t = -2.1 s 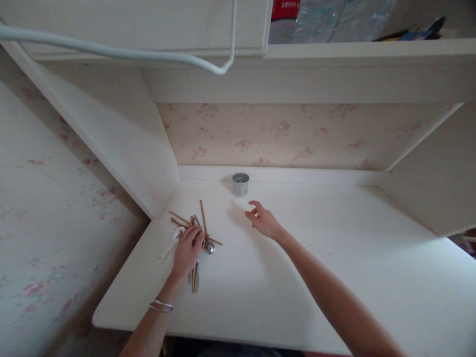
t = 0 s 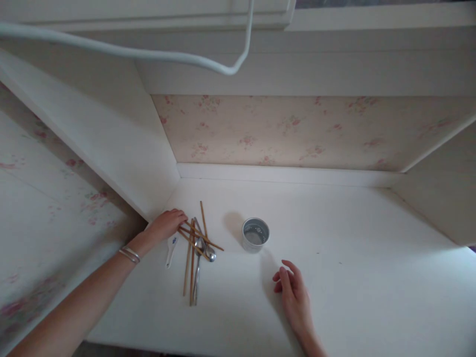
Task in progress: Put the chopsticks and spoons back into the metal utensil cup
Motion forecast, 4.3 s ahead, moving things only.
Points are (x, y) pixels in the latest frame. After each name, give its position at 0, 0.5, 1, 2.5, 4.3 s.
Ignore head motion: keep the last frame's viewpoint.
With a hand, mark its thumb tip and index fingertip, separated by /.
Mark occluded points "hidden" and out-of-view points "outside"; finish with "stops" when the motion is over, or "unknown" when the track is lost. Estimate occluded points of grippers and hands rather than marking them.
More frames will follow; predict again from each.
wooden chopstick: (193, 227) (199, 207) (234, 189) (255, 203) (260, 214)
wooden chopstick: (202, 239) (202, 239) (202, 239) (202, 239) (184, 231)
left hand: (183, 222)/(185, 224) (190, 209)/(196, 210) (242, 199)/(239, 197) (261, 204)/(259, 201) (263, 256)/(252, 225)
right hand: (282, 270)/(280, 263) (279, 265)/(275, 259) (279, 265)/(275, 259) (277, 265)/(270, 263) (186, 238)/(187, 238)

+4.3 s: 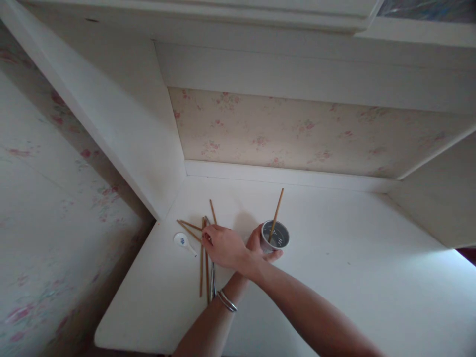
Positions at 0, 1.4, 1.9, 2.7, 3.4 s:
wooden chopstick: (202, 230) (297, 201) (300, 217) (283, 222) (282, 224)
right hand: (206, 238)/(205, 238) (288, 218)/(293, 201) (299, 217)/(292, 218) (283, 221)/(276, 222) (275, 260)/(281, 228)

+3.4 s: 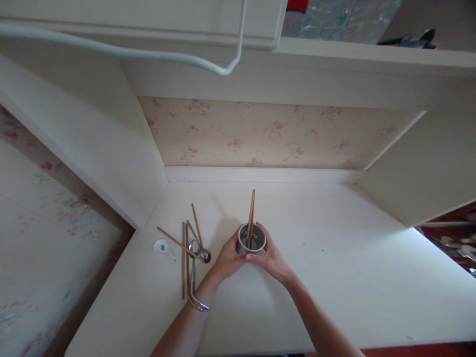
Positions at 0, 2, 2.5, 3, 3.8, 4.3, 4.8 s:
wooden chopstick: (177, 242) (199, 200) (247, 203) (250, 214) (251, 216) (256, 219) (256, 219)
left hand: (258, 256)/(253, 230) (197, 211)/(198, 205) (252, 216)/(250, 215) (252, 222)/(251, 220) (256, 217)/(255, 221) (258, 221)/(258, 226) (258, 223)/(258, 225)

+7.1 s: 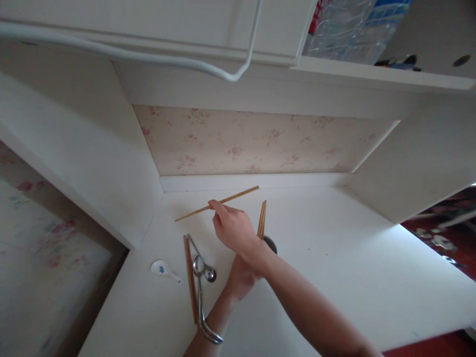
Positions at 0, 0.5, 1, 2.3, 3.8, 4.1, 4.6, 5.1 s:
wooden chopstick: (218, 203) (318, 202) (271, 229) (263, 233) stops
wooden chopstick: (190, 279) (190, 279) (190, 279) (190, 279) (189, 282) (193, 283) (192, 283) (211, 244)
left hand: (266, 262)/(264, 247) (274, 272)/(259, 240) (275, 272)/(259, 241) (275, 272)/(266, 243) (192, 293)/(193, 299) (194, 295)/(194, 297) (193, 295)/(193, 305) (205, 272)/(207, 264)
right hand: (217, 215)/(209, 204) (307, 208)/(297, 207) (269, 233)/(263, 240) (261, 272)/(269, 235) (256, 271)/(262, 244) stops

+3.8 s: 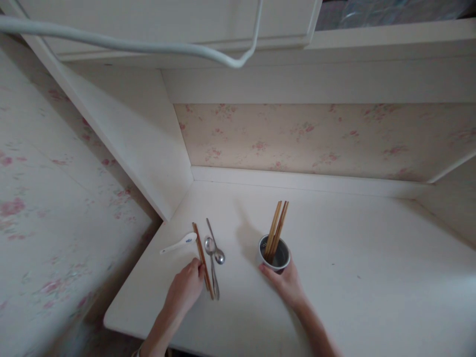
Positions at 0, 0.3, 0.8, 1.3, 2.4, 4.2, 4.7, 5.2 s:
wooden chopstick: (202, 258) (204, 259) (203, 258) (217, 226) (267, 223) (267, 233) stops
wooden chopstick: (205, 262) (205, 262) (205, 262) (205, 262) (205, 262) (204, 257) (195, 258) (292, 217)
left hand: (202, 267)/(202, 272) (203, 268)/(203, 270) (202, 268)/(201, 276) (204, 246)/(210, 242) (275, 206)/(275, 209) (279, 278)/(271, 243) stops
right hand: (262, 266)/(274, 243) (262, 265)/(274, 243) (262, 265)/(273, 242) (262, 265)/(274, 241) (262, 266)/(276, 240) (198, 279)/(199, 269) (188, 264)/(193, 269) (285, 210)/(279, 215)

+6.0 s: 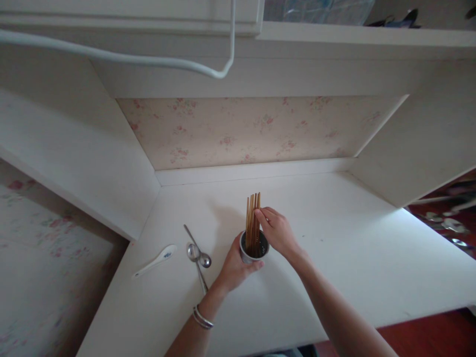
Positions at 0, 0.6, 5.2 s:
long metal spoon: (200, 272) (200, 272) (297, 247)
right hand: (258, 211)/(255, 221) (256, 241)/(260, 216) (300, 248)/(293, 253)

